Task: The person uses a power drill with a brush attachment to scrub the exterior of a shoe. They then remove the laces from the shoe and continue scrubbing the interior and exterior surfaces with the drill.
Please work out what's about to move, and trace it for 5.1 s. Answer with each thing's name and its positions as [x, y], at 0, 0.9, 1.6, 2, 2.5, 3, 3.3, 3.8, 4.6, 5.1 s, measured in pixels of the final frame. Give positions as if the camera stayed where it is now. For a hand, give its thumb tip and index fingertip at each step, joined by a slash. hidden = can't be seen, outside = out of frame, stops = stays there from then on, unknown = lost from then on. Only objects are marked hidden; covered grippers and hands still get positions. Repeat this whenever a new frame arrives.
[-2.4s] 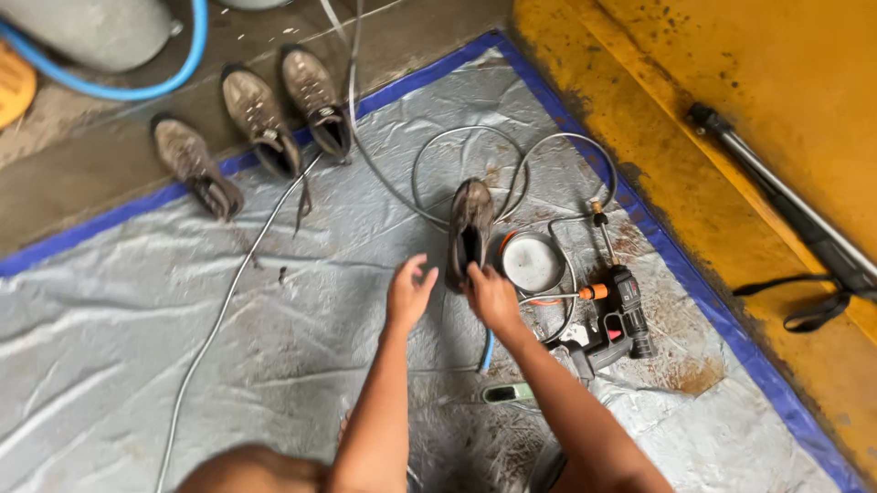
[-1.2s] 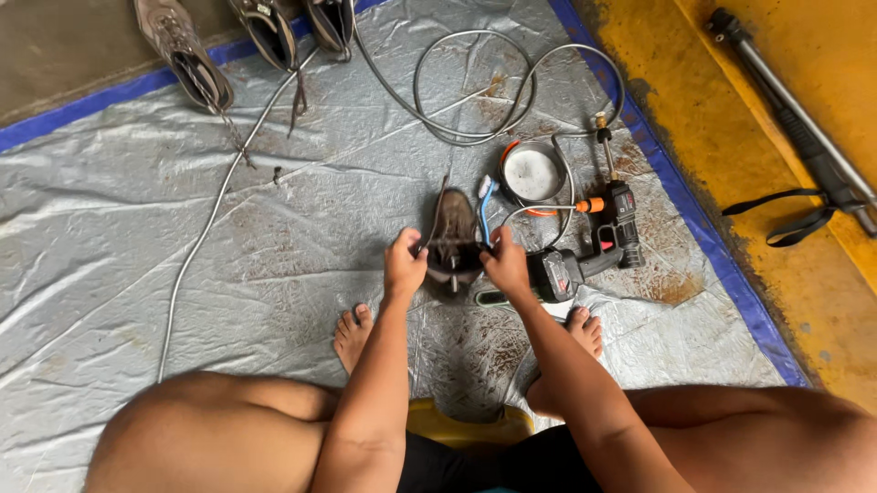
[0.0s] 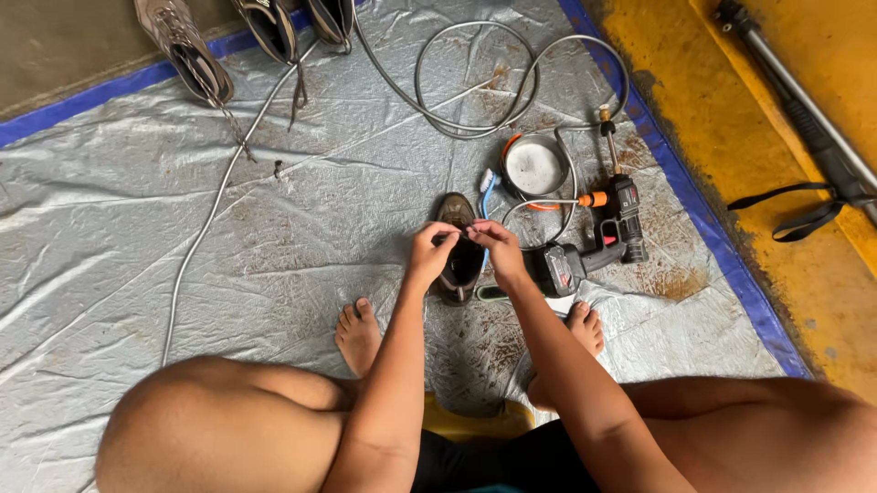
brown hiking shoe: [458, 249] [458, 247] [457, 243] [456, 247] [458, 247] [457, 244] [460, 242] [457, 236] [452, 232] [450, 231]
left hand: [457, 233]/[458, 227] [451, 222]/[447, 214] [479, 259]/[468, 250] [452, 239]/[452, 238] [449, 243]/[443, 243] [431, 227]/[432, 227] [433, 244]/[433, 230] [438, 233]/[440, 229] [449, 242]/[445, 228] [434, 242]/[435, 228]
right hand: [467, 233]/[467, 229] [468, 294]/[468, 292] [481, 240]/[478, 243] [475, 235]/[474, 236] [471, 239]/[469, 236] [475, 234]/[472, 230] [481, 227]/[479, 219] [472, 233]/[476, 225] [455, 238]/[460, 218] [470, 237]/[472, 226]

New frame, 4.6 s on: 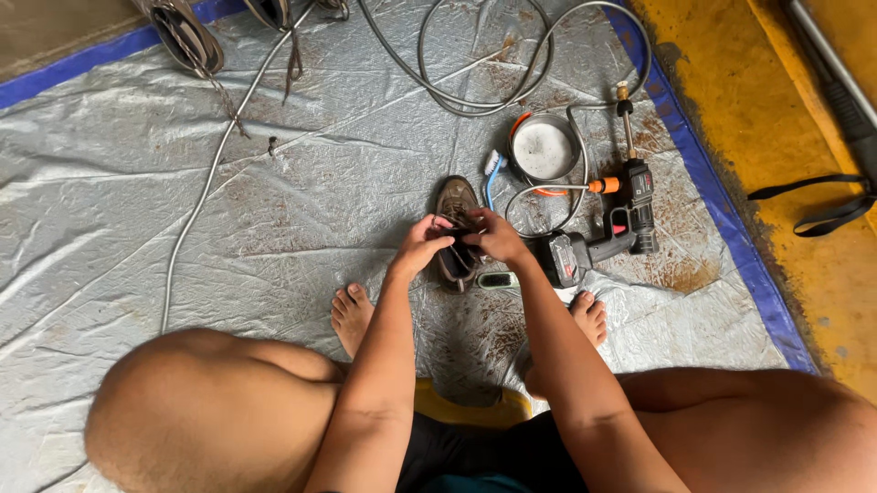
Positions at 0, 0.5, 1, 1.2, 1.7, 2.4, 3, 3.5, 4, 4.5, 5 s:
brown hiking shoe: [459, 233] [456, 231] [454, 233] [457, 236] [460, 238] [463, 238] [465, 241] [463, 242] [463, 246] stops
left hand: [455, 245]/[451, 228] [439, 243]/[440, 227] [439, 215]/[443, 216] [448, 227]/[447, 223] [455, 234]/[452, 231] [457, 232]/[451, 232] [460, 226]/[457, 219] [458, 222]/[460, 208] [454, 234]/[457, 229] stops
right hand: [462, 239]/[468, 216] [478, 237]/[480, 224] [482, 224]/[468, 225] [475, 228]/[471, 227] stops

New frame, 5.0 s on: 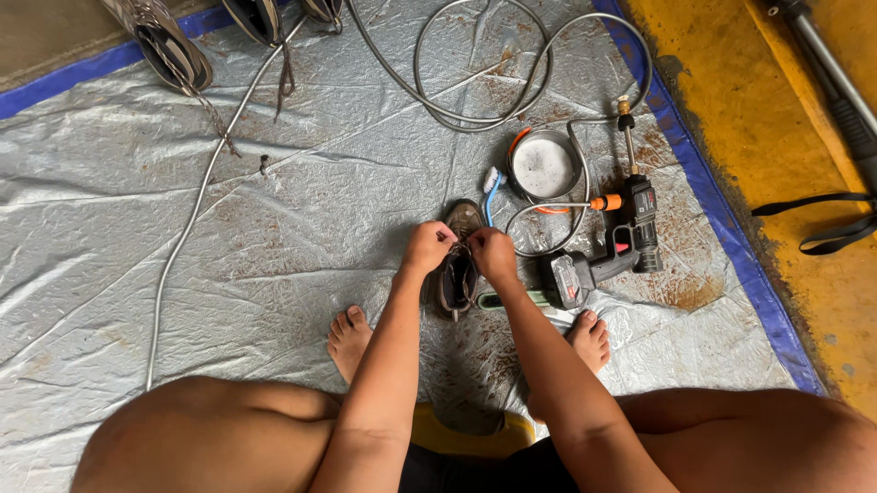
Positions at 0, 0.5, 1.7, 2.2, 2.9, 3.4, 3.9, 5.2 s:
left hand: [453, 239]/[455, 236] [452, 237]/[451, 238] [450, 234]/[451, 234] [458, 232]/[444, 226] [462, 279]/[450, 243] [438, 270]/[435, 256] [445, 262]/[443, 237] [441, 265]/[426, 248]
right hand: [470, 239]/[471, 239] [470, 239]/[472, 238] [468, 238]/[472, 239] [473, 238]/[472, 233] [467, 266]/[480, 255] [488, 274]/[495, 260] [483, 268]/[477, 268] [486, 270]/[497, 252]

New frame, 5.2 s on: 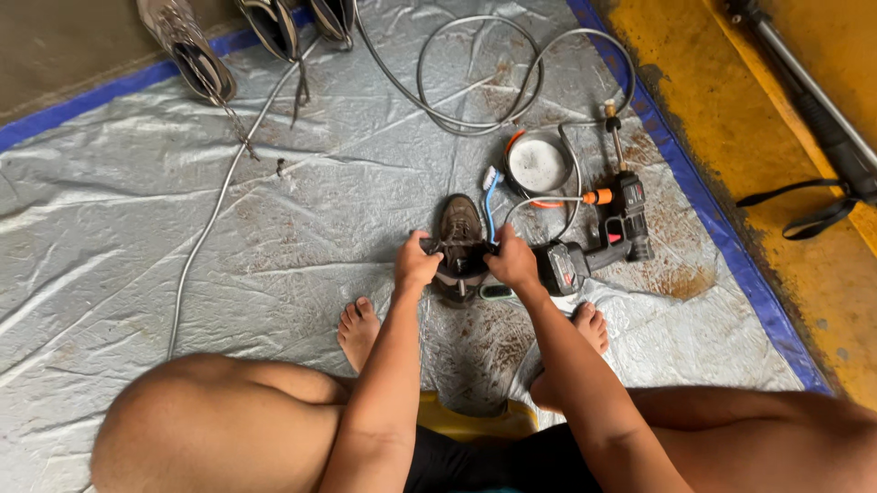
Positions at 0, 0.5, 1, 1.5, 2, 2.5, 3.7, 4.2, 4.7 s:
brown hiking shoe: [459, 249] [455, 245] [456, 245] [457, 246] [459, 245] [458, 242] [444, 232] [444, 226] [444, 211]
left hand: [444, 254]/[430, 239] [436, 250]/[423, 232] [444, 249]/[446, 223] [453, 239]/[449, 233] [441, 227]/[441, 229] [442, 219]/[440, 220] [431, 228]/[433, 211] [429, 218]/[428, 202] [430, 205]/[429, 190]
right hand: [486, 257]/[497, 241] [482, 257]/[487, 236] [460, 253]/[468, 242] [464, 234]/[470, 234] [467, 228]/[471, 226] [468, 220]/[471, 219] [458, 213]/[469, 210] [483, 244]/[492, 241] [479, 237]/[490, 230]

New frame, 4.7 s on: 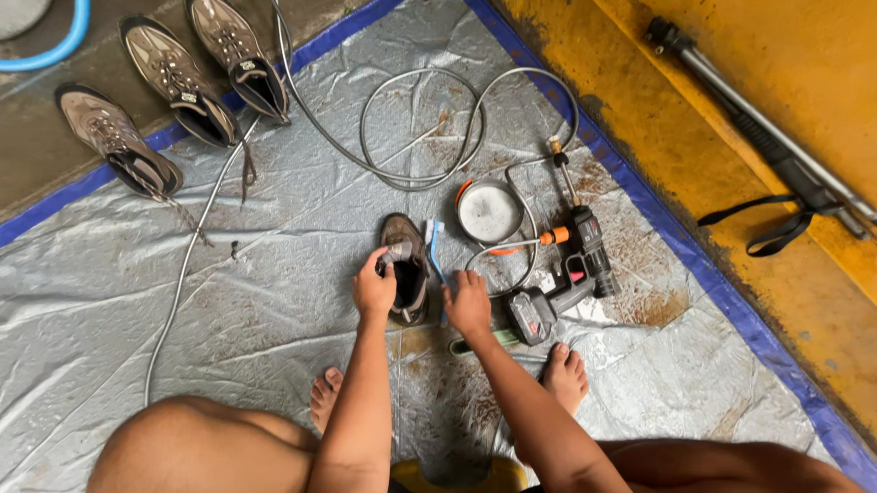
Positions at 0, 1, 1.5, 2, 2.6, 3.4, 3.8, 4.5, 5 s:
brown hiking shoe: [404, 267] [400, 262] [401, 258] [405, 262] [396, 253] [386, 251] stops
black cordless drill-style washer gun: [585, 264] [585, 264] [581, 258] [549, 250] [421, 229] [469, 275] [447, 308] [434, 319] [433, 327]
blue scrub brush: [434, 259] [435, 301] stops
left hand: [388, 264]/[386, 248] [418, 276]/[401, 261] [422, 273]/[398, 259] [423, 267]/[404, 265] [417, 272]/[390, 252] [372, 235]/[348, 222] [372, 228]/[348, 214] [349, 240]/[358, 240] [356, 248]/[359, 246]
right hand: [443, 287]/[454, 278] [520, 282]/[529, 284] [545, 278]/[576, 291] [516, 249]/[533, 256] [436, 255]/[444, 225] [510, 300]/[522, 273] [501, 317]/[496, 284] [489, 328]/[478, 299] [489, 334]/[482, 298]

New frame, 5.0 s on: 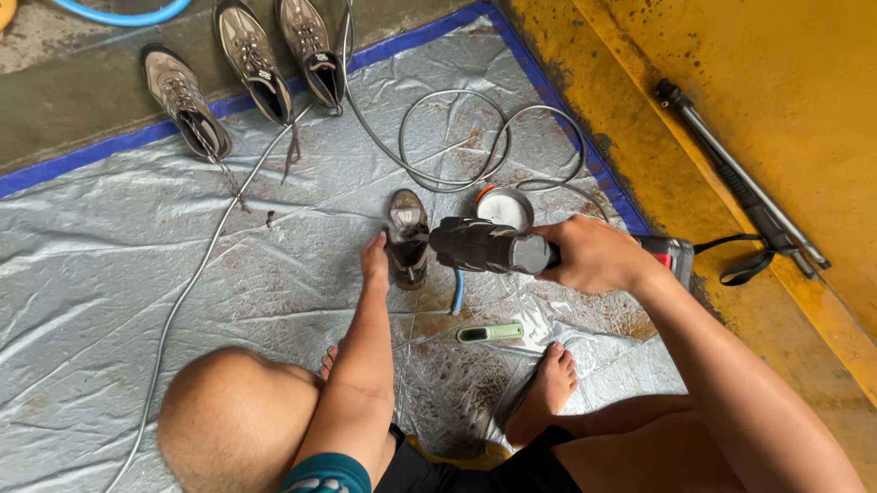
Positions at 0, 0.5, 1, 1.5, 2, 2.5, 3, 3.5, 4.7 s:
brown hiking shoe: [408, 238] [433, 232] [441, 228] [429, 232] [412, 240] [414, 238] [420, 229] stops
black cordless drill-style washer gun: [510, 249] [549, 244] [586, 257] [576, 265] [546, 264] [500, 275] [463, 301] [459, 302] [475, 303]
left hand: [384, 228]/[384, 228] [457, 242]/[439, 227] [467, 239]/[448, 228] [445, 239]/[429, 227] [392, 229]/[389, 232] [409, 231]/[398, 231] [412, 235]/[404, 233] [414, 236]/[409, 237] [414, 242]/[405, 241]
right hand: [536, 279]/[528, 254] [573, 269]/[578, 251] [613, 285]/[626, 270] [605, 289]/[601, 269] [579, 286]/[562, 263] [532, 293]/[515, 280] [492, 312]/[481, 300] [486, 314]/[476, 302] [503, 310]/[490, 299]

